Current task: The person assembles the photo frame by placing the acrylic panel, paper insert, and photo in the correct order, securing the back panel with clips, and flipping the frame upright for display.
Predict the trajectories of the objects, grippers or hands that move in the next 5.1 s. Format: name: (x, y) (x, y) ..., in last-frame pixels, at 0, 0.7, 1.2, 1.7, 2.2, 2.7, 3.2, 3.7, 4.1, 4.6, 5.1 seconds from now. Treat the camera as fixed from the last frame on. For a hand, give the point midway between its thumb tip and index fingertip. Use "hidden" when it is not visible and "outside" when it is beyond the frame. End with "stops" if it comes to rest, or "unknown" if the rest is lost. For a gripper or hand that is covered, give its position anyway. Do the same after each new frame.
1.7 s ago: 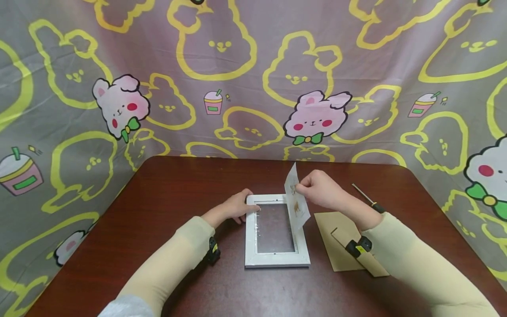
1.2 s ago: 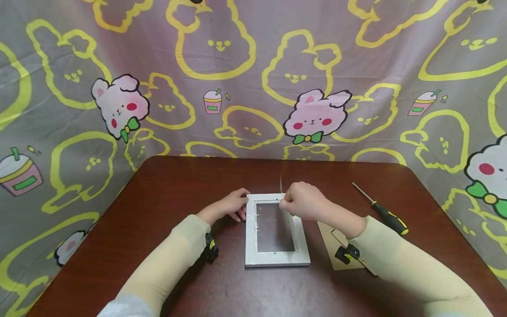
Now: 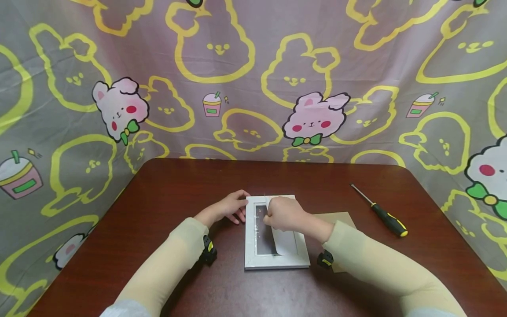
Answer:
right hand: (272, 223) (262, 226) (260, 226) (259, 230) (260, 233) (259, 233) (269, 216) (308, 206) (330, 209) (342, 223) (341, 235)

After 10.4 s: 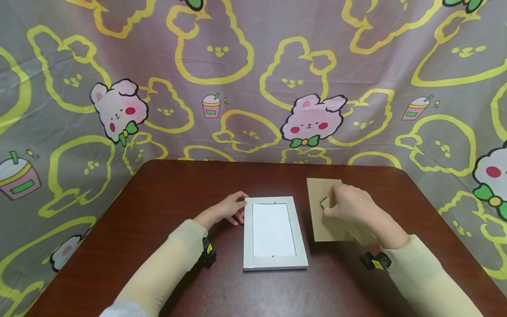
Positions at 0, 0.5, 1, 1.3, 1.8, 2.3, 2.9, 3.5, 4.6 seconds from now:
brown back panel with stand: (331, 210) (313, 196) (292, 194) (283, 197) (274, 208) (272, 216) (273, 224) stops
right hand: (331, 207) (311, 194) (292, 193) (283, 196) (271, 205) (268, 214) (266, 221) stops

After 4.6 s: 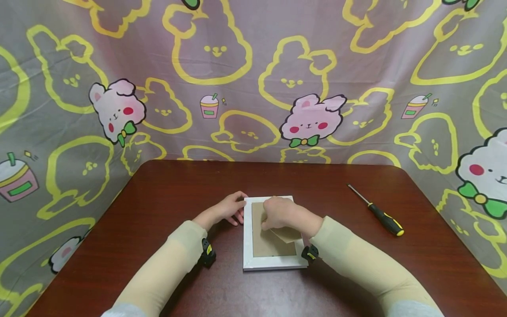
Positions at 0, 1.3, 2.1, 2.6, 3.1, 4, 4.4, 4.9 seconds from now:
right hand: (267, 224) (268, 226) (268, 223) (289, 207) (291, 217) stops

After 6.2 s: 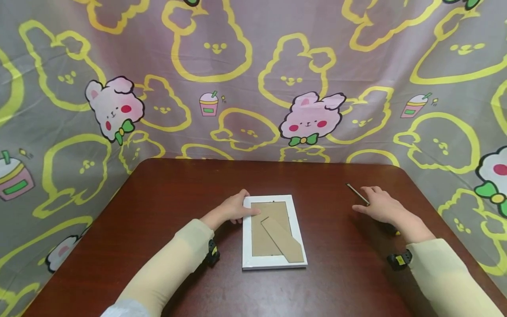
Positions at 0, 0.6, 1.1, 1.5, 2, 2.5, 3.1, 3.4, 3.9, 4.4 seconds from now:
black and yellow screwdriver: (366, 201) (374, 208) (373, 209) (374, 201) (355, 196) (331, 203) (327, 226) (330, 231) stops
right hand: (356, 199) (370, 210) (371, 210) (371, 202) (351, 195) (324, 198) (312, 222) (314, 229) stops

